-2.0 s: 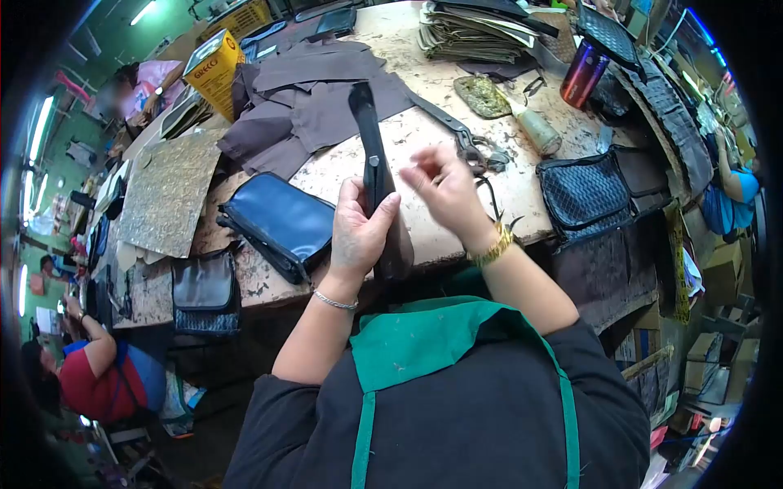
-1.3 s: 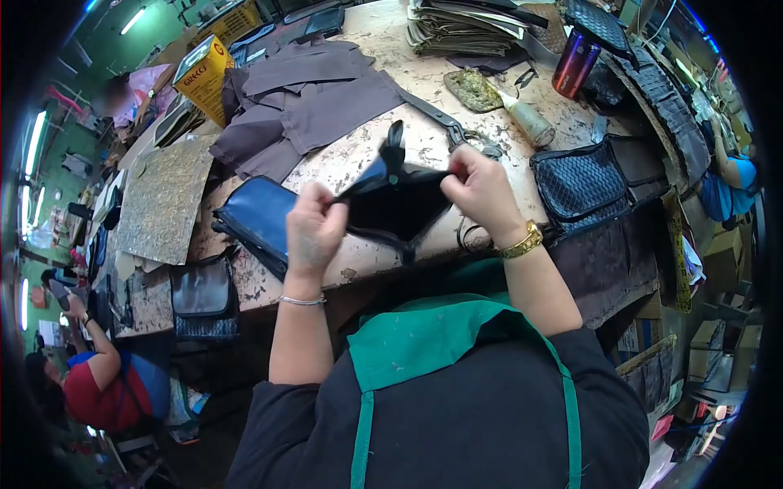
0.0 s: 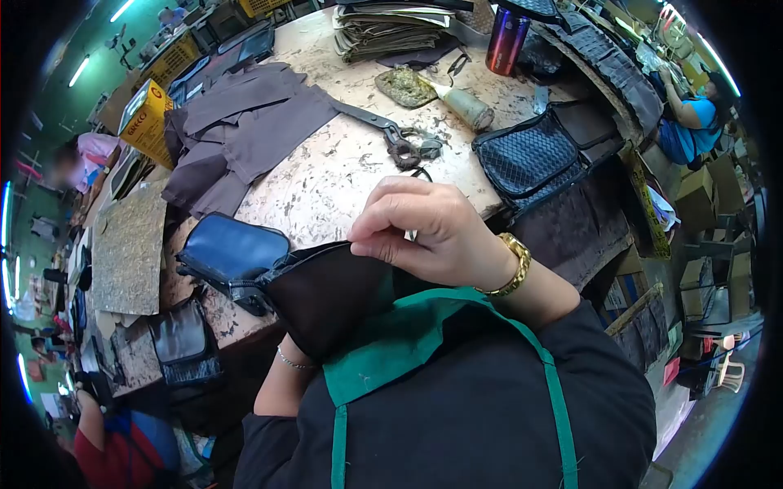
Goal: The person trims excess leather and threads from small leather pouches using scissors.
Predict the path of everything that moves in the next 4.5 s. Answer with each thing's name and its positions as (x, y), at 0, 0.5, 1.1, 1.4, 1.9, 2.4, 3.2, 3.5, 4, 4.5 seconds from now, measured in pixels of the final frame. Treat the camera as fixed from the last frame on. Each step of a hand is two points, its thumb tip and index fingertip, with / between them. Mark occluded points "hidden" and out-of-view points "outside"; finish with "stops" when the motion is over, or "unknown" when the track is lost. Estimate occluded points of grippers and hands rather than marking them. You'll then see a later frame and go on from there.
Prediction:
black woven leather zip pouch: (328, 293) (335, 293) (311, 281) (305, 234) (370, 220) (358, 286) (372, 285) (353, 248) (333, 235) (353, 310)
left hand: (380, 277)/(382, 259) (377, 286)/(374, 269) (354, 271)/(345, 239) (343, 233)/(322, 202) (365, 338)/(375, 285) (336, 283)/(326, 260) (368, 294)/(345, 238) (321, 248)/(332, 230) (307, 238)/(291, 206) (337, 285)/(317, 268)
right hand: (365, 252)/(361, 235) (373, 274)/(372, 260) (377, 283)/(357, 264) (363, 266)/(337, 194) (408, 180)/(406, 174) (389, 315)/(363, 240) (421, 287)/(390, 277) (417, 280)/(392, 264) (402, 267)/(392, 194) (404, 331)/(387, 323)

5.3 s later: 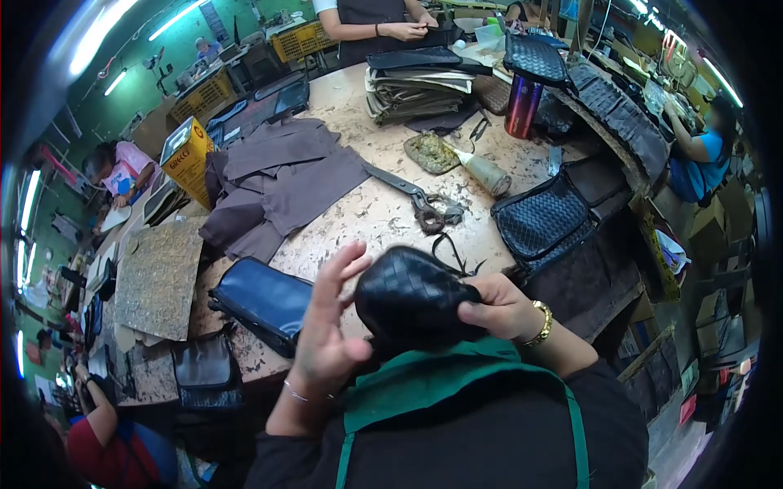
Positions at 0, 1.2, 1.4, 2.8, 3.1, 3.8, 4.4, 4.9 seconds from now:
black woven leather zip pouch: (414, 300) (402, 310) (401, 309) (416, 289) (434, 337) (449, 348) (450, 340) (437, 297)
left hand: (393, 339)/(352, 244) (399, 285)/(371, 272) (374, 282)/(359, 288) (442, 356)/(351, 275) (453, 263)/(462, 276) (488, 275)/(465, 293) (449, 318)/(459, 282) (401, 205)/(432, 211)
right hand: (455, 310)/(440, 320) (418, 307)/(427, 278) (418, 304)/(429, 284) (397, 316)/(371, 287) (408, 372)/(384, 351) unknown

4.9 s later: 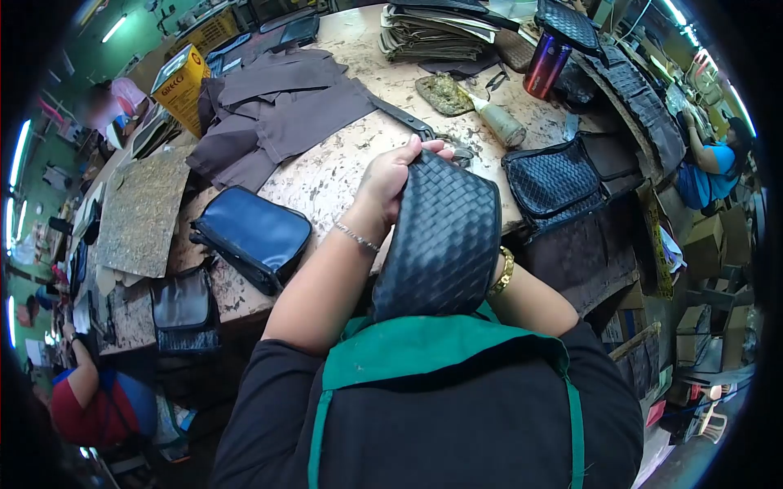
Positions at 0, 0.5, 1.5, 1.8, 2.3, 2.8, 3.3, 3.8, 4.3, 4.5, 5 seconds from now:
black woven leather zip pouch: (440, 238) (452, 217) (422, 227) (415, 224) (409, 221) (391, 220) (389, 228) (396, 222) (396, 233) (399, 229) (401, 223)
left hand: (411, 135)/(444, 146) (402, 173)/(437, 173) (355, 152)/(378, 182) (337, 166)/(361, 182) (332, 172)/(358, 187) (383, 234)/(351, 223) (358, 228)/(352, 220) (365, 213)/(350, 204) (353, 234)/(345, 250) (357, 233)/(353, 257) (387, 265)/(367, 187)
right hand: (416, 247)/(395, 233) (427, 240)/(403, 195) (435, 218)/(404, 195) (424, 211)/(408, 187) (404, 201)/(404, 195) (391, 207)/(388, 201) (379, 228)/(375, 218) (384, 208)/(384, 199) (370, 226)/(367, 217) (365, 227)/(357, 215) (376, 220)/(369, 201)

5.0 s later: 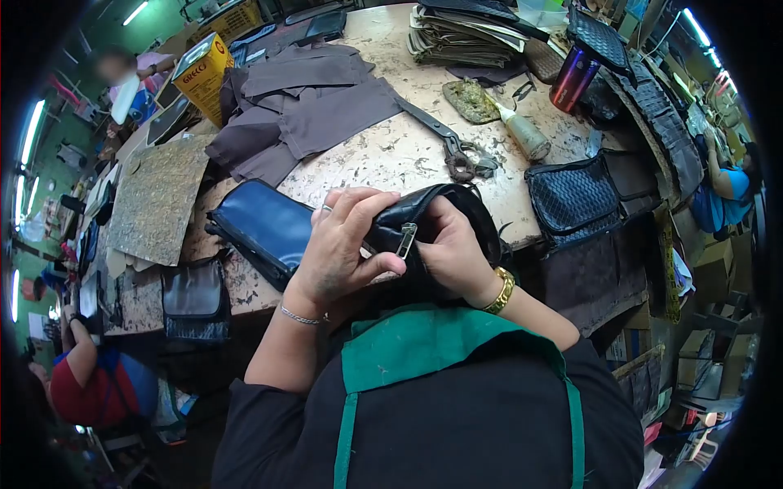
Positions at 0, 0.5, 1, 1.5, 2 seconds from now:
black woven leather zip pouch: (426, 235) (437, 236) (439, 239) (450, 249) (420, 248)
left hand: (409, 277)/(394, 196) (424, 291)/(409, 197) (430, 286)/(410, 199) (436, 287)/(420, 201) (405, 259)/(403, 223)
right hand: (401, 229)/(394, 210) (436, 219)/(405, 205) (426, 227)/(406, 223) (436, 224)/(408, 228) (440, 279)/(446, 226)

